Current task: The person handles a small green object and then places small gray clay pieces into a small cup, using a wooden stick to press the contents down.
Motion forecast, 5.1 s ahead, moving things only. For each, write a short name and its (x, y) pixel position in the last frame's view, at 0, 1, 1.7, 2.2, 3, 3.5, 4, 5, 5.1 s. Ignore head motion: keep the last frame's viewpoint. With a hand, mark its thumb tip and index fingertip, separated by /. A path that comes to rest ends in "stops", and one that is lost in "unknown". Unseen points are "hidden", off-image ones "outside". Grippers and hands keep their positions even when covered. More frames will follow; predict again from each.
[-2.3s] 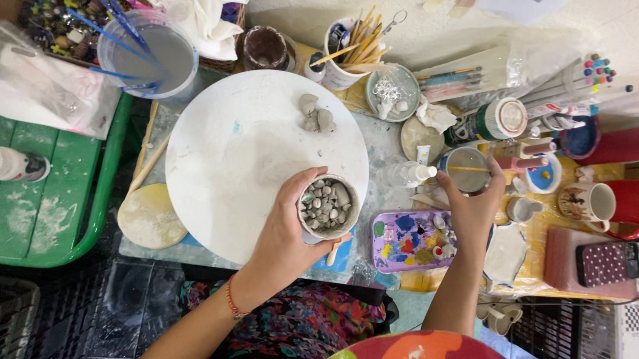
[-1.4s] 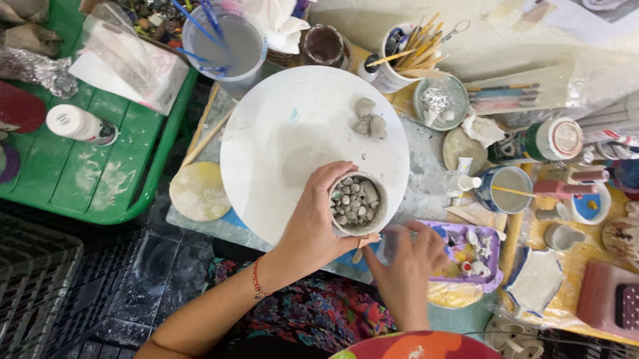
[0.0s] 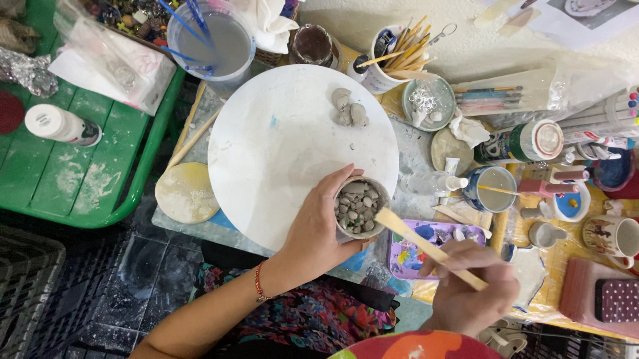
flat wooden stick: (431, 250) (386, 203) (387, 204) (381, 195) (368, 192) (366, 192) (376, 189) (369, 205) (370, 208)
right hand: (510, 271)/(450, 267) (506, 263)/(435, 260) (500, 229)/(442, 246) (468, 176)/(439, 218) (423, 152)/(426, 194) (435, 156)/(419, 200) (460, 156)/(438, 201) (446, 200)/(409, 226) (450, 210)/(412, 235)

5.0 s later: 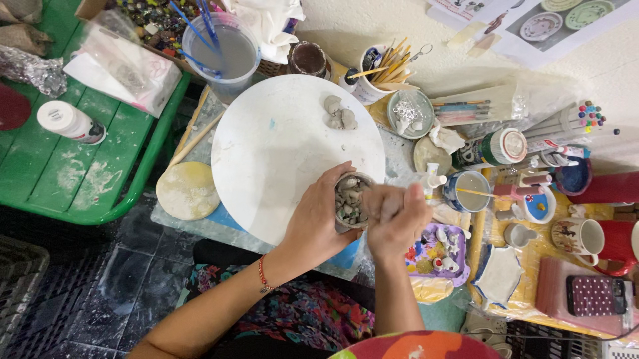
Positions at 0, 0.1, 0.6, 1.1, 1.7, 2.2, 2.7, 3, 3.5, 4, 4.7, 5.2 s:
flat wooden stick: (359, 197) (361, 200) (376, 203) (370, 193) (372, 216) (376, 205) (367, 194) (374, 211) (378, 211) (361, 205) (379, 205) (365, 202)
left hand: (360, 226)/(345, 166) (359, 229)/(345, 166) (362, 230)/(348, 169) (362, 229)/(352, 172) (358, 235)/(352, 173) (357, 236)/(350, 173) stops
right hand: (428, 194)/(397, 222) (432, 203)/(400, 230) (456, 240)/(412, 251) (444, 192)/(412, 225) (450, 246)/(410, 263) (456, 267)/(404, 261) (454, 198)/(415, 228) (462, 235)/(418, 258) (473, 236)/(426, 258) (424, 205)/(408, 237) (486, 214)/(435, 244) (445, 192)/(416, 226)

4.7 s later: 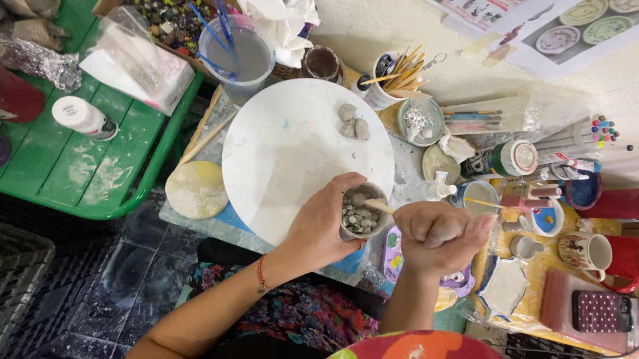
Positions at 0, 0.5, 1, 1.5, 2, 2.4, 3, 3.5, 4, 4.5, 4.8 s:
flat wooden stick: (386, 208) (373, 205) (369, 211) (371, 216) (384, 211) (392, 228) (368, 224) (374, 220) (364, 219) (374, 217) (377, 216)
right hand: (493, 220)/(441, 249) (453, 197)/(422, 230) (431, 232)/(408, 252) (404, 259)/(392, 264) (472, 218)/(435, 248) (501, 260)/(449, 272) (448, 238)/(411, 255) (470, 217)/(419, 243) (441, 225)/(399, 249) (457, 240)/(412, 253) (472, 231)/(426, 249)

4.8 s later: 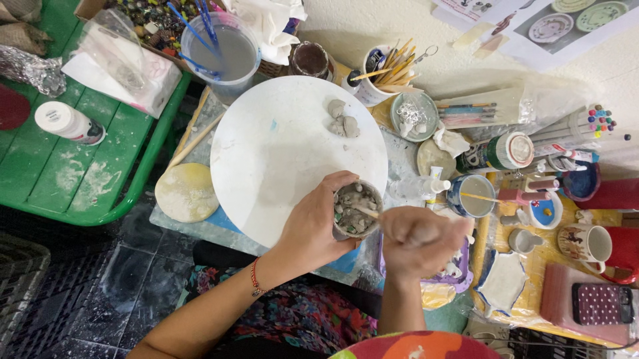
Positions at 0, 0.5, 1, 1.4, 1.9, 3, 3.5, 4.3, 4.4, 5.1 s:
flat wooden stick: (374, 214) (384, 209) (373, 208) (377, 212) (376, 211) (385, 217) (370, 222) (360, 218) (359, 215) (361, 209)
right hand: (472, 229)/(425, 248) (476, 260)/(423, 259) (444, 257)/(402, 256) (450, 285)/(399, 269) (455, 264)/(407, 261) (487, 266)/(429, 267) (476, 248)/(420, 263) (456, 236)/(407, 255) (452, 235)/(404, 252) (449, 213)/(413, 243)

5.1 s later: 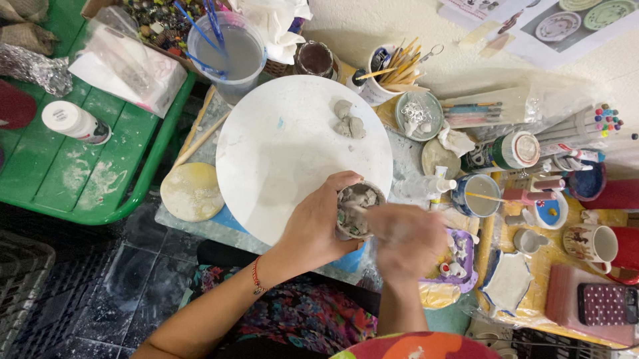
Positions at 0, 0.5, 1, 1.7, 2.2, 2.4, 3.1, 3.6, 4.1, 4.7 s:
flat wooden stick: (362, 210) (364, 214) (353, 215) (360, 219) (352, 217) (355, 214) (363, 224) (362, 220) (357, 217) (356, 214)
right hand: (452, 215)/(415, 244) (462, 202)/(414, 233) (435, 192)/(400, 231) (462, 224)/(413, 249) (405, 247)/(382, 259) (427, 232)/(394, 252) (460, 229)/(417, 256) (454, 215)/(418, 248) (436, 208)/(412, 243) (460, 200)/(419, 238)

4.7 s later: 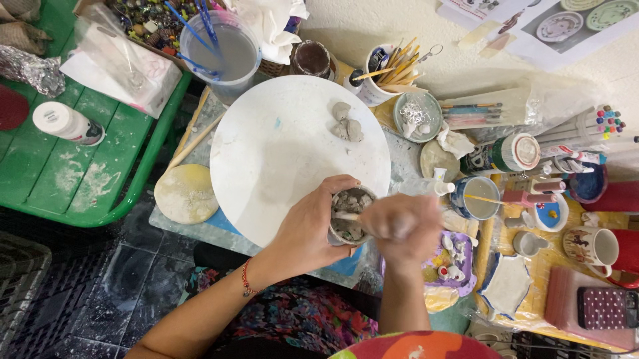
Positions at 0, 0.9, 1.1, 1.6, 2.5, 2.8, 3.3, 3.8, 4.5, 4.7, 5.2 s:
right hand: (457, 202)/(417, 240) (424, 192)/(401, 234) (423, 191)/(400, 232) (420, 199)/(397, 236) (429, 195)/(396, 232) (465, 228)/(415, 250) (454, 243)/(401, 258) (440, 244)/(411, 266) (451, 242)/(413, 264) (436, 238)/(405, 262) (425, 232)/(402, 257)

